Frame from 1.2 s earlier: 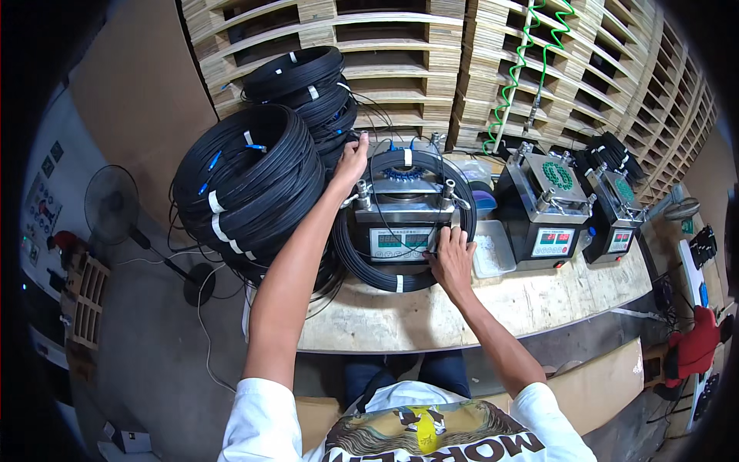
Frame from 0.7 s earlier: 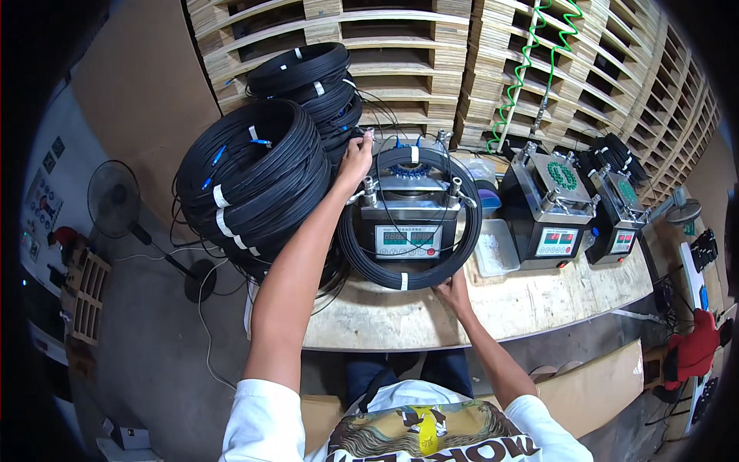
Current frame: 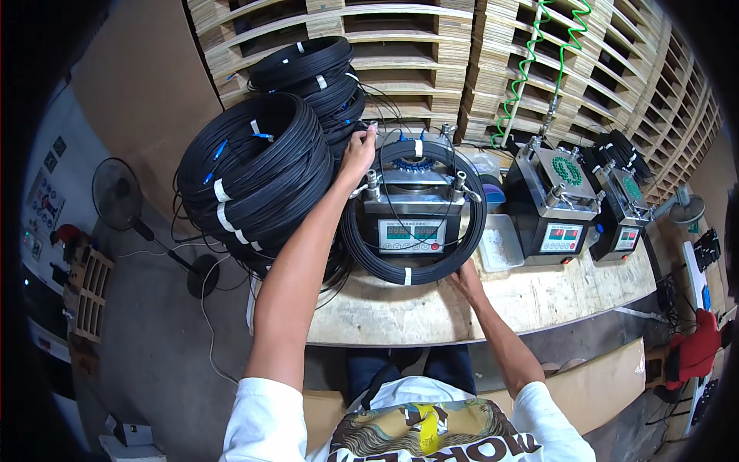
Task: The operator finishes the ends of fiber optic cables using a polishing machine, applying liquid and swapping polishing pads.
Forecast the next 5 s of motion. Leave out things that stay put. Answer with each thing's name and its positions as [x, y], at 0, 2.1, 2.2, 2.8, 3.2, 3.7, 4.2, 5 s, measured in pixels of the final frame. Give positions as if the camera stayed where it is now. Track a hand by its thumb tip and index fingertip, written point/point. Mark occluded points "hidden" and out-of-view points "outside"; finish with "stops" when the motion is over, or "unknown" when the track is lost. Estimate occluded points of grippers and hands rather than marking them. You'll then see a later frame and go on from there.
right hand: [451, 269]/[449, 265] [439, 245]/[449, 232] [440, 245]/[450, 232] [480, 151]/[485, 159] [450, 118]/[450, 132] stops

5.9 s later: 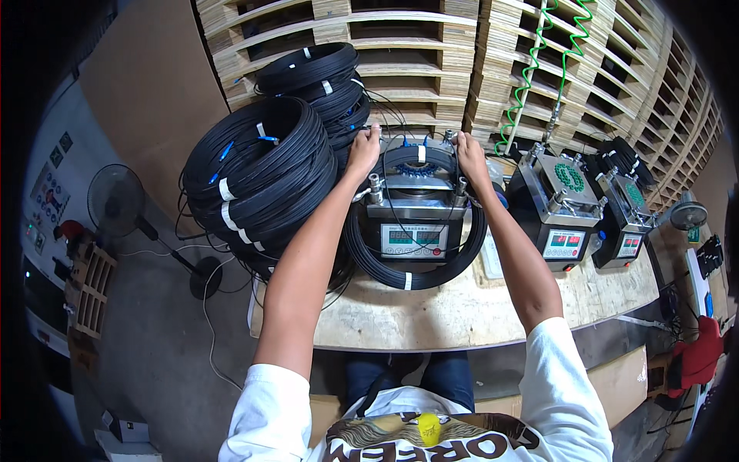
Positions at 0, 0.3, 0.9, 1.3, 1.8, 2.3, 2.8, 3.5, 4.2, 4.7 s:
left hand: [376, 123]/[372, 136] [373, 122]/[371, 140] [375, 123]/[373, 144] [380, 126]/[375, 140] [376, 128]/[372, 152] [378, 129]/[376, 146] [377, 129]/[373, 142] stops
right hand: [459, 132]/[457, 140] [463, 135]/[459, 143] [468, 141]/[460, 149] [472, 141]/[465, 148] [453, 280]/[457, 266] [450, 271]/[454, 268] [450, 274]/[453, 268] [450, 276]/[454, 273] [460, 281]/[467, 281] [446, 255]/[457, 241]

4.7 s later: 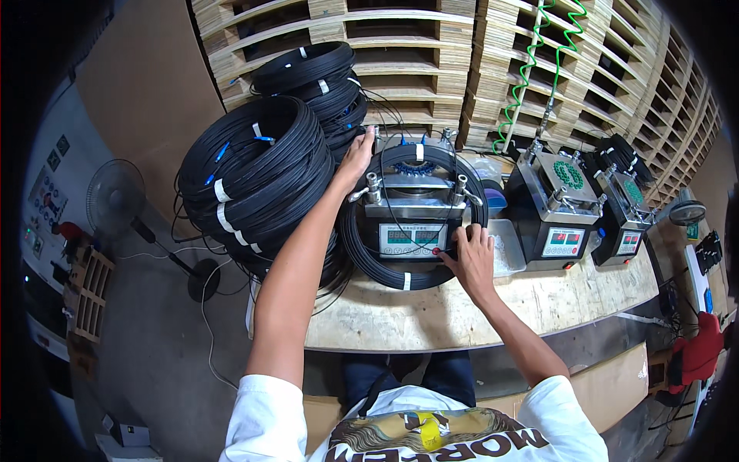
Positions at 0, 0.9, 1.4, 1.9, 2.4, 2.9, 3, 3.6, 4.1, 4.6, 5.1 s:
right hand: [447, 254]/[459, 240] [450, 238]/[467, 233] [453, 121]/[454, 137] stops

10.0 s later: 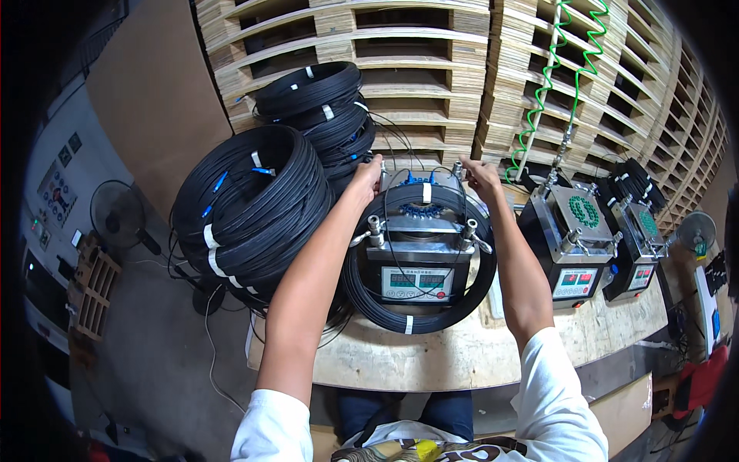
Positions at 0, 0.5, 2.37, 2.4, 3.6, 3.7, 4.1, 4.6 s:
left hand: [377, 154]/[382, 171] [375, 154]/[379, 173] [383, 151]/[386, 159] [385, 152]/[386, 157] [362, 239]/[352, 241] [359, 240]/[353, 239] [356, 231]/[354, 232] [368, 245]/[357, 244]
right hand: [456, 161]/[457, 164] [442, 165]/[455, 164] [442, 153]/[442, 148] [434, 150]/[437, 147] [478, 229]/[486, 231] [476, 229]/[484, 232] [481, 228]/[484, 231] [469, 257]/[483, 225]

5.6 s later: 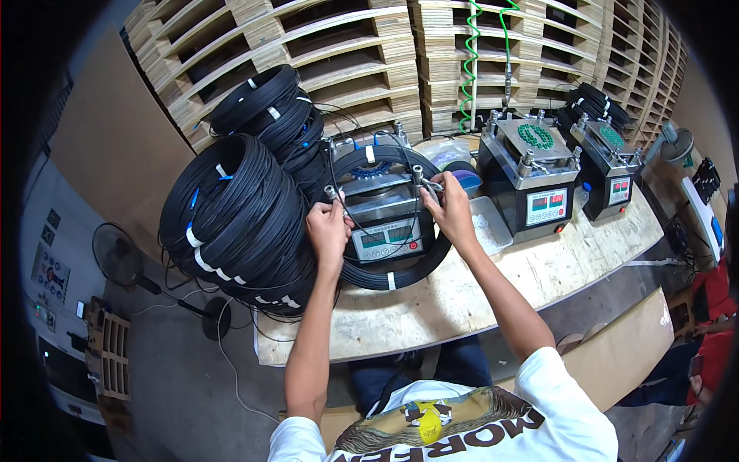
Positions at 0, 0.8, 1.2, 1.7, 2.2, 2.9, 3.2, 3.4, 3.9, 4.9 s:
blue fiber connector: [356, 147] [356, 147] [356, 147] [356, 147] [356, 147] [356, 147] [359, 149] hidden hidden [349, 122]
blue fiber connector: [374, 141] [374, 141] [374, 141] [374, 141] [374, 141] [382, 145] [386, 144] hidden hidden [399, 122]
left hand: [341, 195]/[343, 213] [339, 206]/[346, 212] [336, 221]/[329, 201] [365, 216]/[325, 186] [335, 212]/[326, 186] [337, 168]/[326, 153] [360, 133]/[351, 123] [359, 152]/[353, 144] [358, 154]/[352, 153] [340, 130]/[342, 124]
right hand: [426, 188]/[437, 183] [434, 184]/[440, 186] [433, 190]/[444, 179] [421, 186]/[434, 190] [429, 204]/[419, 191] [384, 148]/[382, 143] [389, 143]/[392, 138] [387, 149]/[393, 144] [393, 147]/[393, 143] [396, 123]/[396, 121]

